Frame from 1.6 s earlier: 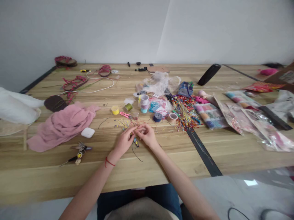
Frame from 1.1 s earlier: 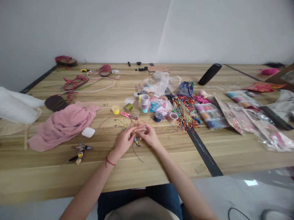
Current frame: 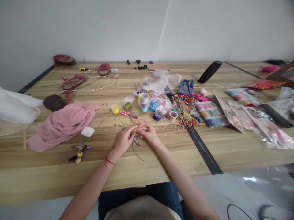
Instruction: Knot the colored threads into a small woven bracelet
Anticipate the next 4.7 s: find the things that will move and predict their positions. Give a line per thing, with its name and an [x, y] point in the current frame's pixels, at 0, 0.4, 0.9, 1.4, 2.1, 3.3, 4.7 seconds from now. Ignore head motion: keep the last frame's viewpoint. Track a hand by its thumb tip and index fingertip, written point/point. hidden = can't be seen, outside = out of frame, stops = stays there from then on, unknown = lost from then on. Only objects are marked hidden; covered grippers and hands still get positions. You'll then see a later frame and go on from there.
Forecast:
right hand: [137, 130]/[139, 128] [136, 129]/[140, 129] [136, 129]/[140, 129] [137, 129]/[141, 128] [136, 130]/[136, 127] [135, 131]/[135, 133] [135, 130]/[135, 132]

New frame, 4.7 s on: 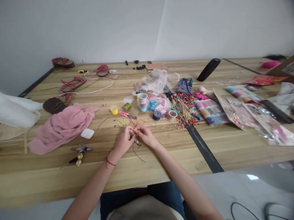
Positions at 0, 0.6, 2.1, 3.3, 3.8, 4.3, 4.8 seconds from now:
right hand: [134, 130]/[135, 132] [137, 128]/[138, 130] [143, 123]/[144, 121] [140, 125]/[140, 122] [138, 128]/[138, 123] [140, 124]/[141, 122] [141, 123]/[141, 123]

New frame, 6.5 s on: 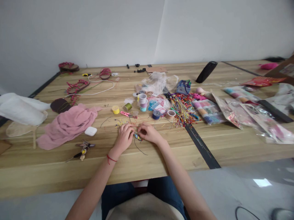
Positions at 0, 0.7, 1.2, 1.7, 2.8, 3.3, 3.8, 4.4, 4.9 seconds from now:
left hand: [132, 132]/[135, 133] [135, 132]/[135, 131] [138, 137]/[136, 134] [138, 141]/[135, 134] [139, 144]/[135, 136] [136, 141]/[136, 135] [132, 140]/[136, 137] stops
right hand: [140, 133]/[138, 133] [140, 133]/[139, 134] [138, 127]/[139, 127] [140, 126]/[140, 128] [139, 135]/[138, 136] [141, 135]/[139, 135] [139, 132]/[139, 133] [140, 135]/[138, 135] [139, 127]/[140, 129]

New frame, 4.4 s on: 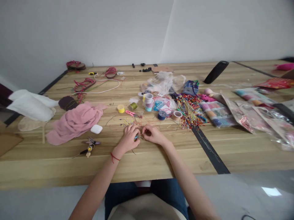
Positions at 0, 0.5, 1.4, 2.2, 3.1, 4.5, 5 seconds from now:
left hand: [137, 138]/[140, 136] [137, 138]/[140, 136] [135, 133]/[137, 134] [138, 130]/[141, 129] [139, 131]/[140, 130] stops
right hand: [144, 135]/[143, 135] [144, 127]/[145, 129] [141, 130]/[141, 132] [141, 133]/[140, 134] [141, 128]/[142, 129] [141, 129]/[141, 128] [141, 130]/[142, 125]

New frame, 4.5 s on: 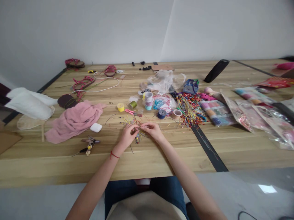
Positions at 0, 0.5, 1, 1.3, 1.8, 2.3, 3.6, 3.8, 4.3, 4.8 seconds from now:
right hand: [141, 128]/[141, 127] [140, 129]/[142, 123] [140, 132]/[145, 128] [139, 133]/[143, 127] [139, 135]/[143, 128] [140, 131]/[144, 127] [138, 130]/[140, 126] [138, 130]/[140, 125] [139, 132]/[137, 132] [138, 132]/[135, 132]

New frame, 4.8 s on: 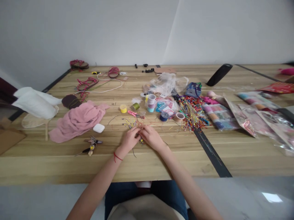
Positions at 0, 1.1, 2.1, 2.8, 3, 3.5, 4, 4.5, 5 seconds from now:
right hand: [140, 133]/[137, 134] [143, 130]/[142, 128] [145, 128]/[145, 123] [142, 134]/[144, 121] [142, 135]/[143, 122] [142, 134]/[142, 125] [143, 133]/[143, 124] [142, 133]/[142, 127] [142, 133]/[142, 127]

